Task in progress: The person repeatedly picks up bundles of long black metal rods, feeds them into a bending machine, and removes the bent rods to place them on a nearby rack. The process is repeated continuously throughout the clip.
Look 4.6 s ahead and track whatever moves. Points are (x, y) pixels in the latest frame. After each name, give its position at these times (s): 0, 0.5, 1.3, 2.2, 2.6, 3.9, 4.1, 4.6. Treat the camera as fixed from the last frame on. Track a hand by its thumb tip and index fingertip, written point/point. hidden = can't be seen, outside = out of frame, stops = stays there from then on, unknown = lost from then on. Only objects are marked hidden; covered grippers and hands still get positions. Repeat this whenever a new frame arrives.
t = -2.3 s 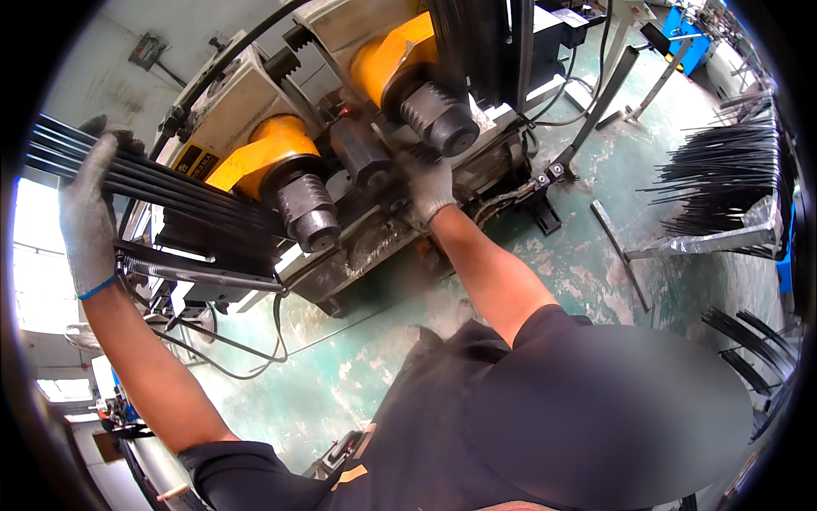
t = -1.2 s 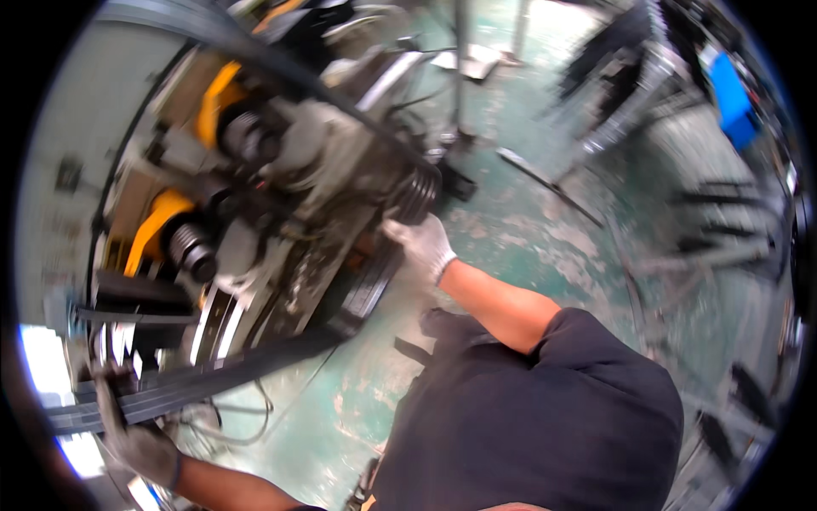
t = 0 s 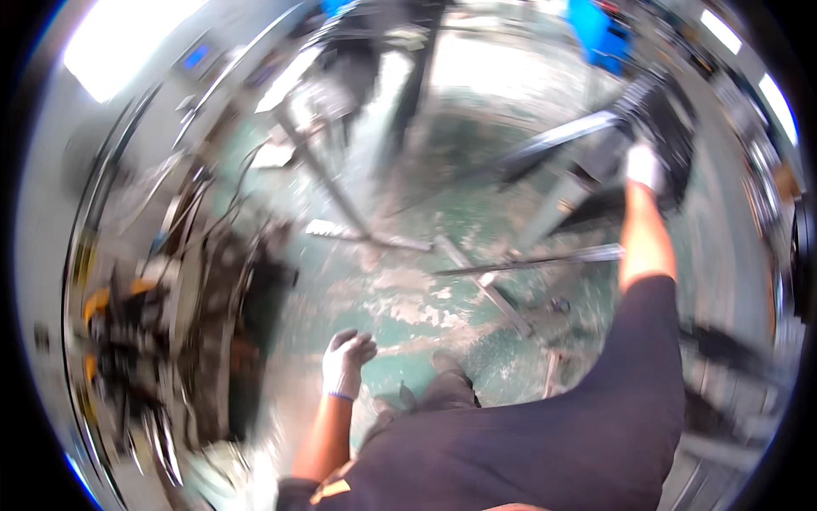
bundle of black metal rods: hidden hidden hidden hidden hidden outside outside (144, 457)
left hand: (361, 340)/(359, 331) (328, 438)/(326, 432) outside outside outside outside outside (147, 510)/(145, 502)
right hand: (638, 151)/(643, 153) (508, 278)/(521, 268) outside outside outside (162, 419)/(160, 417) (168, 306)/(168, 301) (144, 377)/(142, 376)

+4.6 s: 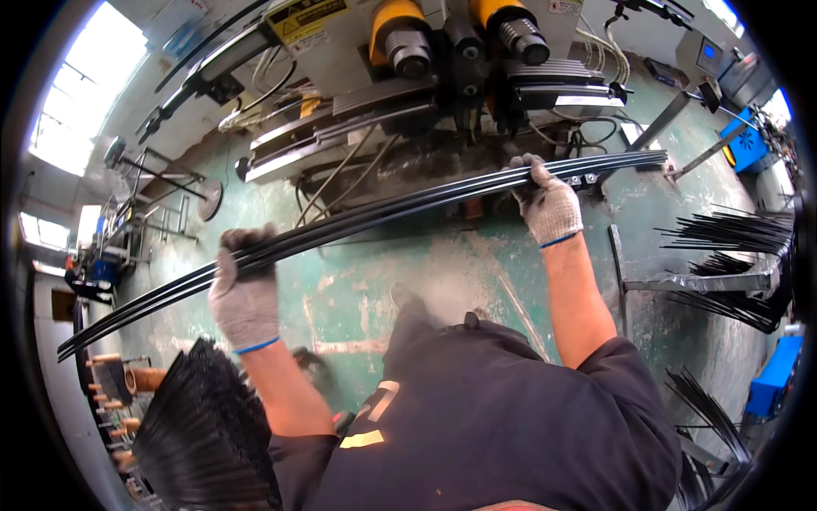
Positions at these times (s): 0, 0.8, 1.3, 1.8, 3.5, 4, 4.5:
bundle of black metal rods: (383, 210) (459, 139) (489, 126) (492, 131) (347, 109) (406, 76) (532, 166)
left hand: (215, 255)/(230, 237) (252, 138)/(260, 138) (293, 122)/(303, 119) (267, 137)/(274, 133) (167, 196)/(177, 192) (163, 217)/(177, 211) (327, 208)/(325, 206)
right hand: (537, 163)/(534, 157) (524, 78)/(522, 79) (509, 80)/(504, 83) (513, 74)/(502, 81) (482, 235)/(482, 232) (452, 190)/(449, 200) (501, 183)/(490, 184)

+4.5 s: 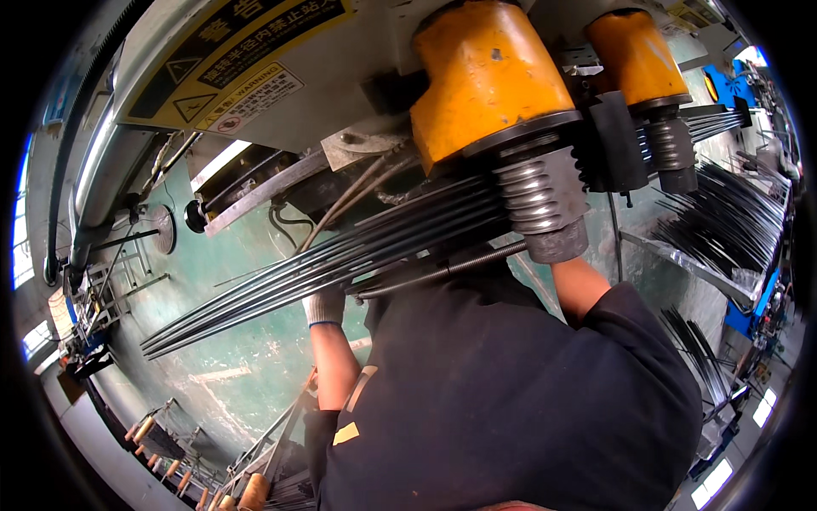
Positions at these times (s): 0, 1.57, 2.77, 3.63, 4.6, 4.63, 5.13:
bundle of black metal rods: (568, 179) (565, 164) (545, 167) (553, 157) stops
left hand: (340, 273)/(334, 266) (175, 337)/(159, 302) unknown
right hand: (532, 196)/(520, 196) (620, 134)/(601, 123) (623, 132)/(616, 120) (609, 132)/(604, 118) (586, 130)/(582, 123) (585, 130)/(581, 122) (586, 140)/(588, 121)

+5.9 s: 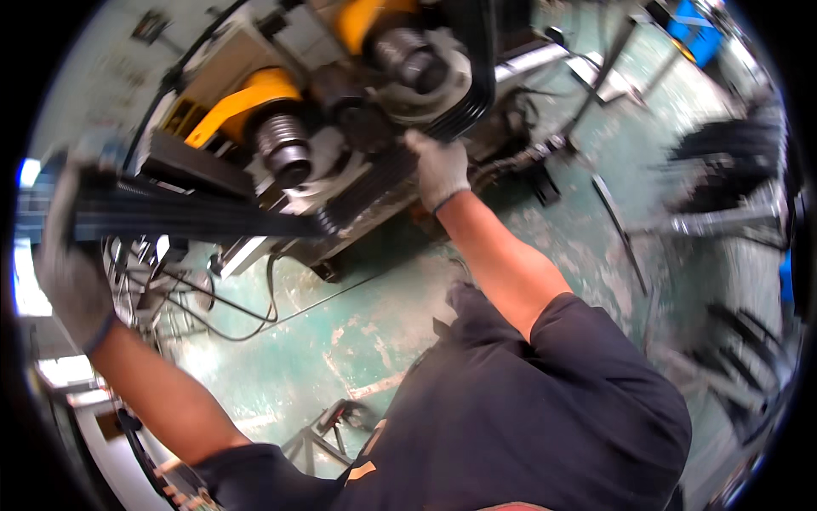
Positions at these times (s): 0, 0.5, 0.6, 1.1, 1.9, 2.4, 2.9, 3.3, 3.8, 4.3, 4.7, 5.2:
bundle of black metal rods: (389, 172) (675, 397) (696, 422) (760, 420) hidden hidden hidden hidden hidden hidden hidden hidden
left hand: (77, 203)/(85, 161) (397, 331)/(414, 316) (495, 352)/(512, 337) (677, 392)/(678, 381) (579, 429)/(573, 418) (446, 503)/(440, 500) (448, 508)/(444, 506) outside outside outside outside outside
right hand: (413, 135)/(415, 130) (688, 365)/(678, 369) (711, 394)/(703, 396) (765, 409)/(765, 411) (673, 375)/(679, 369) outside outside outside outside outside outside (630, 188)/(624, 175)

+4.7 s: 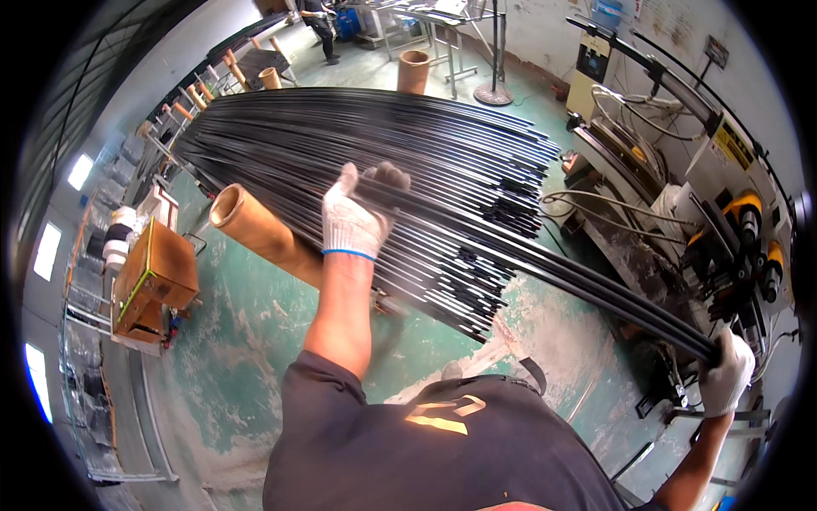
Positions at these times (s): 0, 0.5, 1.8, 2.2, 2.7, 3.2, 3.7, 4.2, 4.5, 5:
bundle of black metal rods: (364, 190) (497, 210) (720, 249) (726, 260) (730, 263) (726, 267) (722, 273) (708, 131) (684, 91) (682, 97)
left hand: (350, 168)/(378, 171) (562, 146)/(577, 153) (641, 127)/(646, 133) (665, 155)/(669, 162) (648, 141)/(651, 143) (652, 140)/(660, 149) (665, 153)/(670, 161) (570, 86)/(580, 92) (519, 65)/(525, 73) (542, 72)/(542, 71)
right hand: (707, 340)/(719, 350) (727, 418)/(728, 415) (752, 284)/(751, 280) (741, 276)/(739, 276) (743, 280)/(739, 279) (737, 290)/(739, 294) (713, 305)/(715, 315) (677, 330)/(670, 329) (657, 328)/(649, 327) (659, 301)/(653, 304)

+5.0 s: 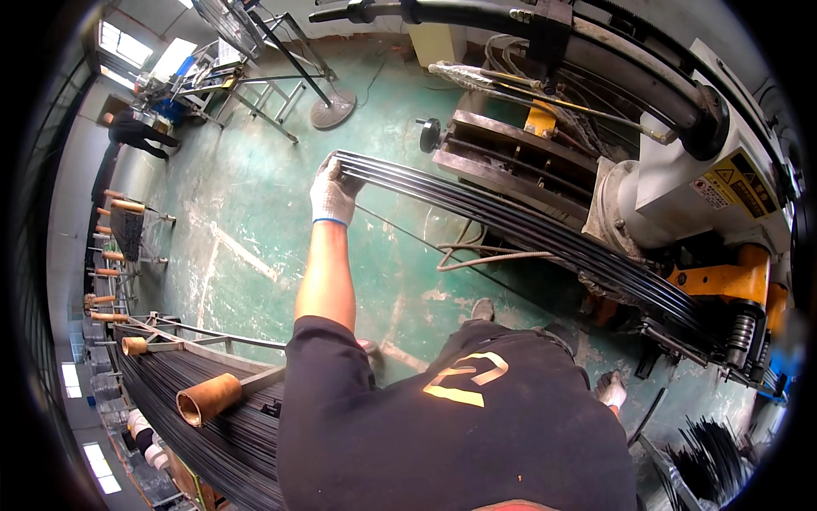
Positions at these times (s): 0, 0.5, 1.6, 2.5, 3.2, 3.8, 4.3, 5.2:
bundle of black metal rods: (677, 307) (711, 296) (727, 345) (727, 345) (735, 347) (747, 365) (743, 363) (743, 359)
left hand: (334, 161)/(335, 151) (332, 159)/(340, 148) (539, 278)/(547, 281) (557, 262)/(564, 268) (609, 235)/(627, 207) unknown
right hand: (617, 369)/(609, 376) (594, 384)/(590, 390) (640, 359)/(636, 362) (635, 403)/(629, 405) (742, 346)/(736, 337) (747, 333)/(746, 325) (750, 341)/(751, 333) (749, 338)/(748, 331)

